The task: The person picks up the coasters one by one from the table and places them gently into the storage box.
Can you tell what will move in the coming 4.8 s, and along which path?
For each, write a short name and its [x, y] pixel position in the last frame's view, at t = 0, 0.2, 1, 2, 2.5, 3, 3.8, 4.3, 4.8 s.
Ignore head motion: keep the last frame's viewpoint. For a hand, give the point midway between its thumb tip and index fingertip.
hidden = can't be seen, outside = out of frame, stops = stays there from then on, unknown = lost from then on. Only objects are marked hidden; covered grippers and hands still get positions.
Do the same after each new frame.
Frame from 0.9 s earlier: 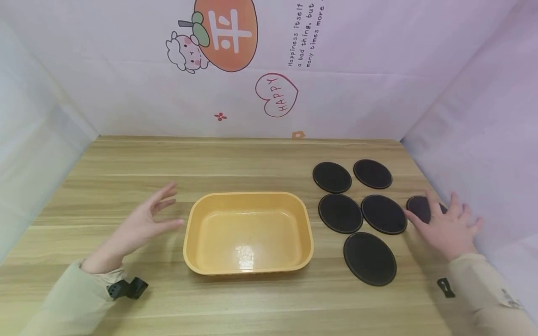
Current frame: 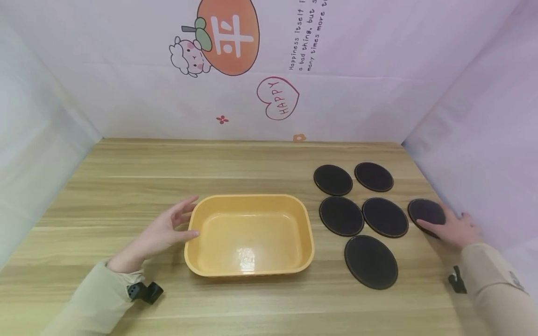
round black coaster: [428, 217] [428, 217] [430, 216] hidden hidden [395, 195] [311, 192] [271, 193] [231, 213]

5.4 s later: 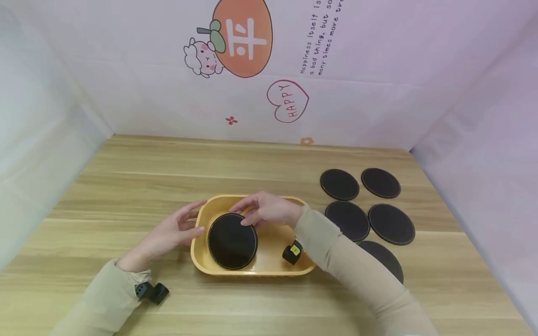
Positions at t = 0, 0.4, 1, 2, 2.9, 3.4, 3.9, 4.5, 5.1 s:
right hand: [240, 219] [241, 223] [241, 223] [268, 197] [309, 207] [335, 214] [372, 215] [385, 217] [382, 221]

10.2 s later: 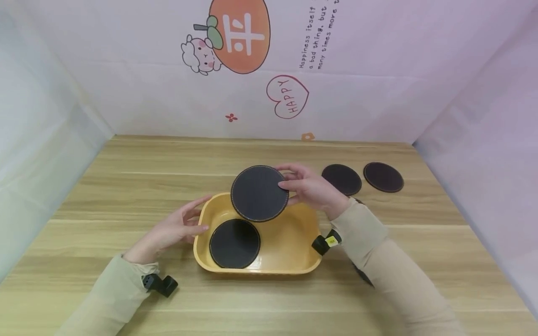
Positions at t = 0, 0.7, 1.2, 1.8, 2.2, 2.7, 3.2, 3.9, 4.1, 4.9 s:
round black coaster: [260, 193] [239, 227] [238, 235] [236, 241] stops
right hand: [280, 178] [253, 207] [249, 216] [248, 221] [251, 217] [250, 214] [253, 206] [274, 197] [293, 198] [366, 219]

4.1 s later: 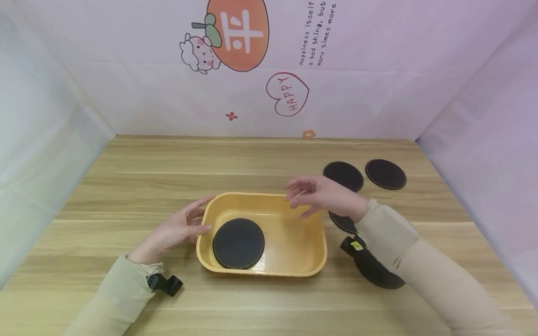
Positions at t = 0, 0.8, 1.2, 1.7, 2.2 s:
right hand: [293, 197] [368, 217] [385, 227] [382, 243] [381, 251]

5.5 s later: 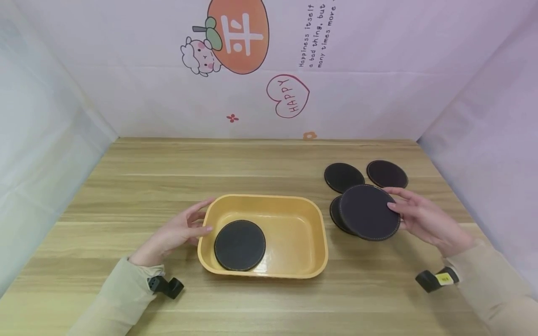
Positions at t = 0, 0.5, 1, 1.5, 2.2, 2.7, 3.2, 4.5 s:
round black coaster: [370, 212] [335, 199] [287, 194] [252, 210] [243, 231] [241, 239] [240, 243] [240, 244]
right hand: [390, 198] [356, 182] [306, 174] [266, 188] [252, 211] [251, 217] [252, 219] [269, 199]

